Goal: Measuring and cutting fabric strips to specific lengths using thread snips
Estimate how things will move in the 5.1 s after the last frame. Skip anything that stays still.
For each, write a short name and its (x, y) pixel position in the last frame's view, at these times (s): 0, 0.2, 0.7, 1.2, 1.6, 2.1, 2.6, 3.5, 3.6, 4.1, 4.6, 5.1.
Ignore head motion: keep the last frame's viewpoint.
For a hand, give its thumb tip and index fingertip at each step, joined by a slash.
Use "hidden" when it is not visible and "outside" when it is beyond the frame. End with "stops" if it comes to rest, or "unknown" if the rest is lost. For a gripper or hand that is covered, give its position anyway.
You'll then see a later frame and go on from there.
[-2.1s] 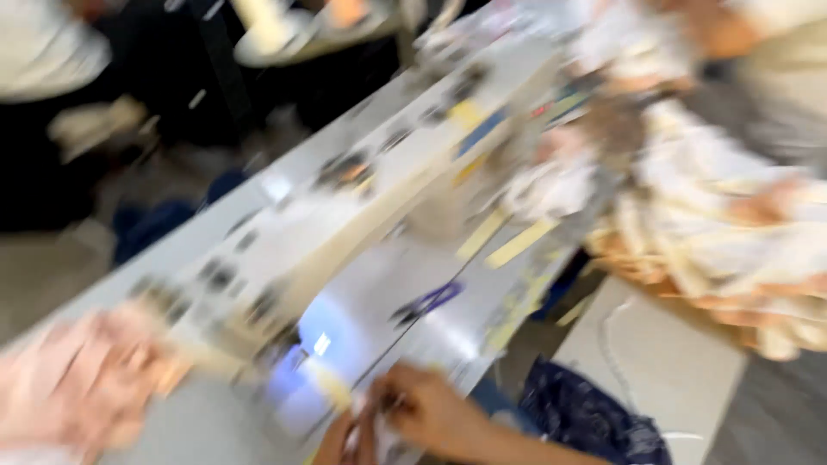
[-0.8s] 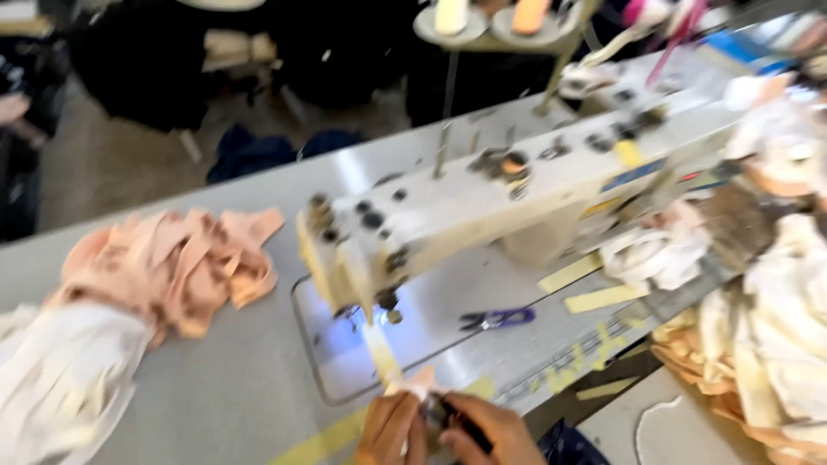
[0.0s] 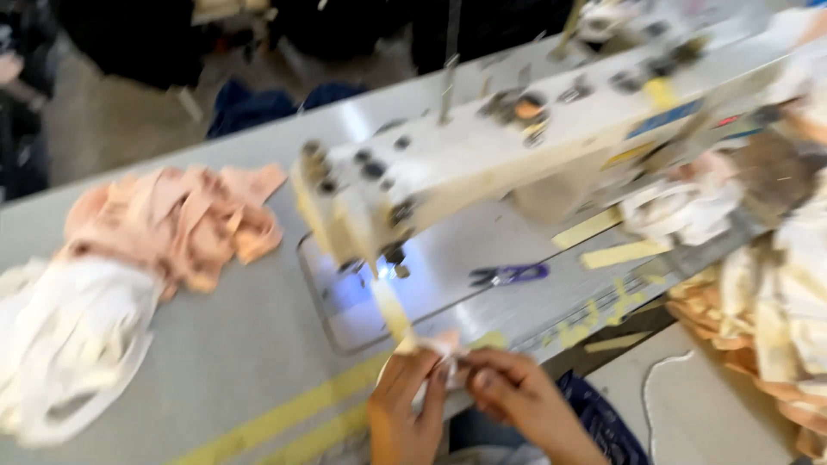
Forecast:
black and dark red thread snips: (470, 372) (476, 375) (479, 377) (480, 386) (474, 384) (490, 384) (490, 386) (484, 388) (482, 388) (488, 393) (484, 382) (497, 381)
left hand: (439, 370)/(444, 357) (442, 369)/(444, 357) (445, 370)/(449, 364) (435, 365)/(443, 364) (434, 353)/(438, 367) (436, 363)/(445, 374) (432, 368)/(443, 381) (441, 375)/(448, 384) (440, 374)/(447, 381) (446, 383)/(450, 386) (456, 390)/(449, 381) (466, 375)/(461, 365)
right hand: (475, 380)/(454, 370) (482, 377)/(456, 369) (472, 389)/(467, 358) (470, 397)/(469, 369) (465, 392)/(468, 372) (478, 391)/(477, 365) (477, 397)/(477, 369) (493, 394)/(478, 372) (492, 395)/(477, 374) (494, 399)/(486, 388) (489, 393)/(481, 387) (478, 396)/(482, 392)

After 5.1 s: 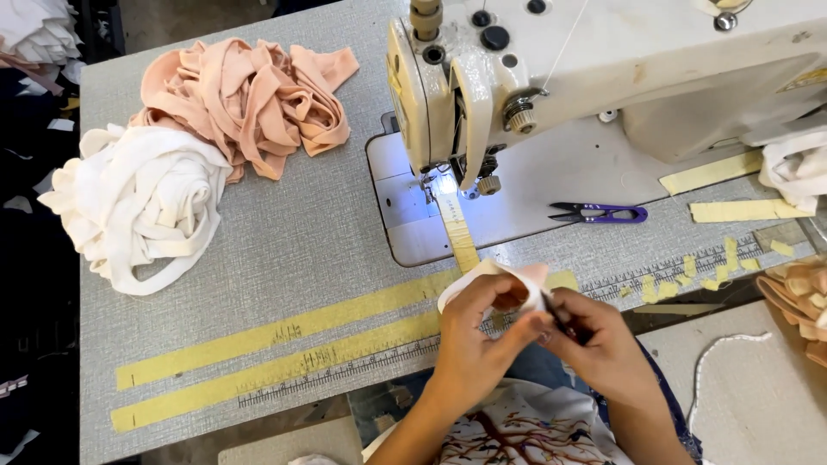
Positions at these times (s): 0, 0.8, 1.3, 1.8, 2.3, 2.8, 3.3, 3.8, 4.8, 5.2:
joined white and peach fabric strips: (519, 279) (534, 295) (515, 295) (513, 282) (510, 282) (510, 286) (511, 288) (517, 288) (522, 299) (519, 300)
black and dark red thread snips: (560, 319) (591, 313) (576, 310) (564, 353) (562, 329) (566, 329) (559, 324) (566, 327) (595, 313) (584, 312)
left hand: (537, 307)/(531, 296) (523, 314)/(537, 303) (521, 301)/(521, 299) (509, 298)/(515, 290) (512, 307)/(514, 294) (507, 308)/(518, 302) (509, 309)/(520, 305) (508, 310)/(521, 307) (515, 319)/(530, 314) (521, 309)/(521, 300)
right hand: (534, 330)/(540, 327) (575, 281)/(562, 284) (549, 287)/(543, 295) (549, 366)/(531, 324) (540, 342)/(542, 311) (550, 340)/(548, 311) (556, 337)/(551, 316) (553, 341)/(553, 319) (556, 297)/(551, 295) (541, 297)/(534, 298)

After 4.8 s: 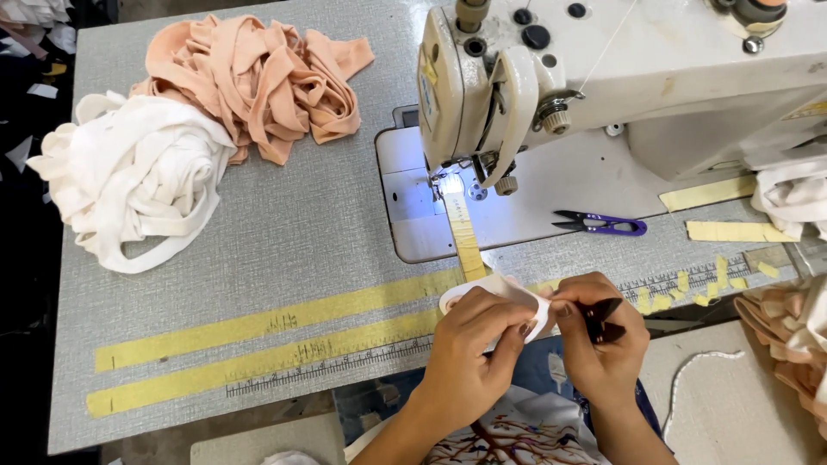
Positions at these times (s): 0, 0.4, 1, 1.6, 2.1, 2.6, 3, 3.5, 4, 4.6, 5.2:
joined white and peach fabric strips: (527, 302) (524, 303) (525, 293) (524, 290) (514, 288) (537, 295) (519, 308) (521, 287) (524, 281) (528, 293) (538, 303)
black and dark red thread snips: (598, 320) (588, 319) (555, 326) (560, 319) (570, 326) (624, 305) (596, 322) (551, 346) (554, 329) (559, 329) (562, 338)
left hand: (519, 322)/(535, 318) (527, 312)/(526, 304) (523, 304)/(528, 293) (523, 309)/(535, 298) (515, 313)/(528, 313) (518, 324)/(528, 328) (536, 324)/(522, 319) (520, 307)/(528, 295) (515, 307)/(532, 298) (521, 321)/(528, 313) (531, 339)/(522, 340)
right hand: (561, 303)/(555, 301) (546, 302)/(538, 302) (565, 342)/(552, 308) (573, 330)/(549, 307) (579, 334)/(558, 321) (589, 285)/(580, 287) (562, 303)/(554, 308) (553, 363)/(540, 321) (558, 341)/(552, 309) (571, 339)/(555, 325) (573, 338)/(556, 337)

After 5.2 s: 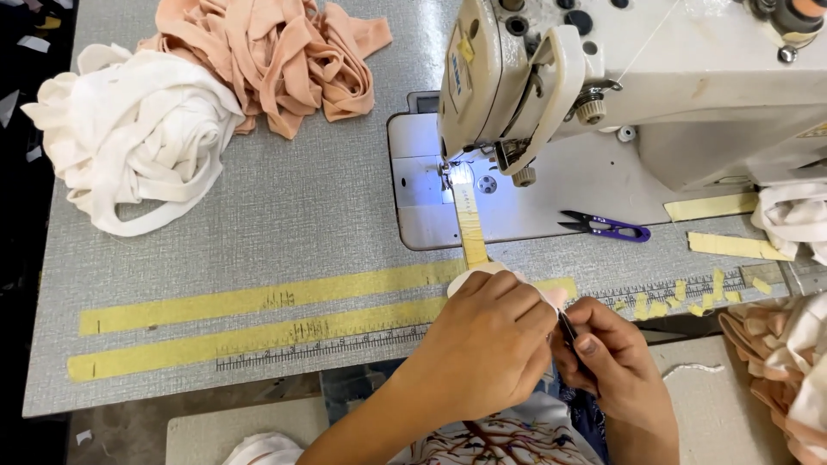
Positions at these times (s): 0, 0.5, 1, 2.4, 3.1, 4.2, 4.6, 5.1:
joined white and peach fabric strips: (552, 297) (560, 309) (564, 309) (536, 310) (554, 292) (565, 304) (573, 299) (573, 309)
black and dark red thread snips: (569, 336) (567, 346) (570, 346) (598, 317) (577, 337) (596, 337) (583, 328) (581, 340)
left hand: (541, 333)/(533, 333) (540, 335)/(550, 317) (544, 332)/(530, 337) (532, 311)/(538, 300) (545, 315)/(551, 303) (542, 324)/(551, 314) (555, 324)/(554, 311) (553, 325)/(550, 311)
right hand: (580, 336)/(562, 334) (577, 343)/(558, 347) (589, 346)/(548, 333) (567, 309)/(565, 306) (573, 355)/(576, 320) (617, 331)/(584, 340) (588, 331)/(578, 324) (592, 340)/(556, 328)

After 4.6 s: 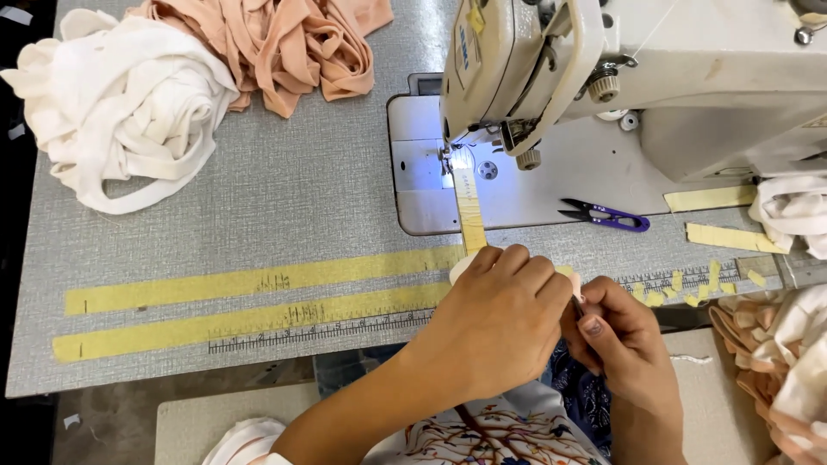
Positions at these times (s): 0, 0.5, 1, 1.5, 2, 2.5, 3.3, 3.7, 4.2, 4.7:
joined white and peach fabric strips: (572, 285) (573, 296) (579, 292) (460, 265) (548, 292) (533, 300) (530, 261) (543, 273) (559, 284) (560, 294)
black and dark red thread snips: (581, 315) (579, 328) (587, 323) (632, 325) (618, 310) (588, 302) (562, 319) (570, 317) (578, 326) (583, 335)
left hand: (554, 311)/(554, 297) (552, 312)/(549, 297) (553, 306)/(556, 299) (554, 303)/(540, 303) (543, 309)/(532, 331) (526, 290)/(530, 296) (538, 290)/(544, 274) (537, 293)/(551, 286) (540, 301)/(555, 299) (539, 307)/(553, 304)
right hand: (586, 318)/(576, 312) (590, 327)/(553, 316) (598, 320)/(575, 329) (596, 341)/(597, 308) (581, 285)/(572, 293) (559, 292)/(551, 292) (570, 335)/(557, 290) (590, 342)/(564, 302) (592, 326)/(575, 307) (594, 329)/(574, 312)

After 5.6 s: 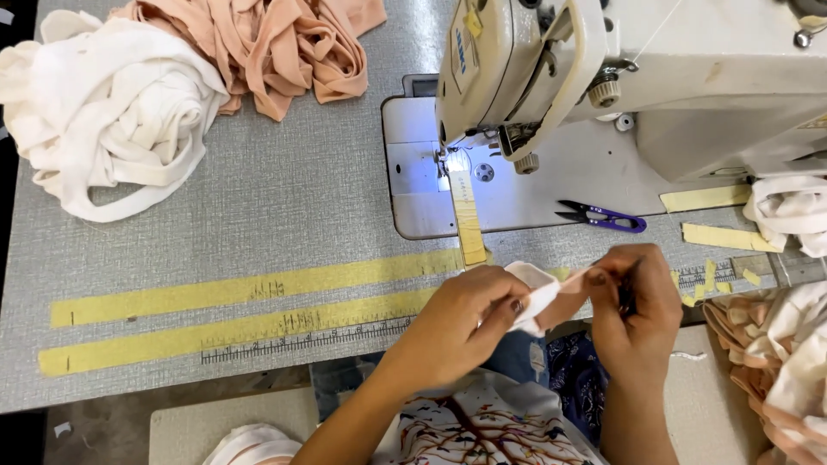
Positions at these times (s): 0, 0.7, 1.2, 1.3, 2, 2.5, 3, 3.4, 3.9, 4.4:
joined white and peach fabric strips: (543, 294) (537, 282) (544, 288) (545, 288) (551, 284) (550, 289) (550, 289) (529, 291) (534, 297) (557, 339)
black and dark red thread snips: (625, 300) (572, 324) (572, 316) (572, 314) (587, 333) (590, 338) (585, 338) (609, 335) (643, 306) (674, 309)
left hand: (521, 302)/(527, 312) (533, 284)/(542, 287) (529, 292)/(544, 287) (529, 297)/(543, 293) (550, 308)/(546, 298) (532, 310)/(544, 311) (536, 316)/(546, 320) (513, 303)/(518, 318) (510, 299)/(514, 320) (532, 323)/(537, 298)
right hand: (601, 274)/(599, 280) (572, 339)/(575, 298) (583, 332)/(570, 295) (589, 330)/(568, 297) (606, 330)/(570, 309) (609, 323)/(574, 334) (610, 334)/(567, 336) (622, 347)/(583, 337) (598, 274)/(600, 289) (623, 305)/(612, 308)

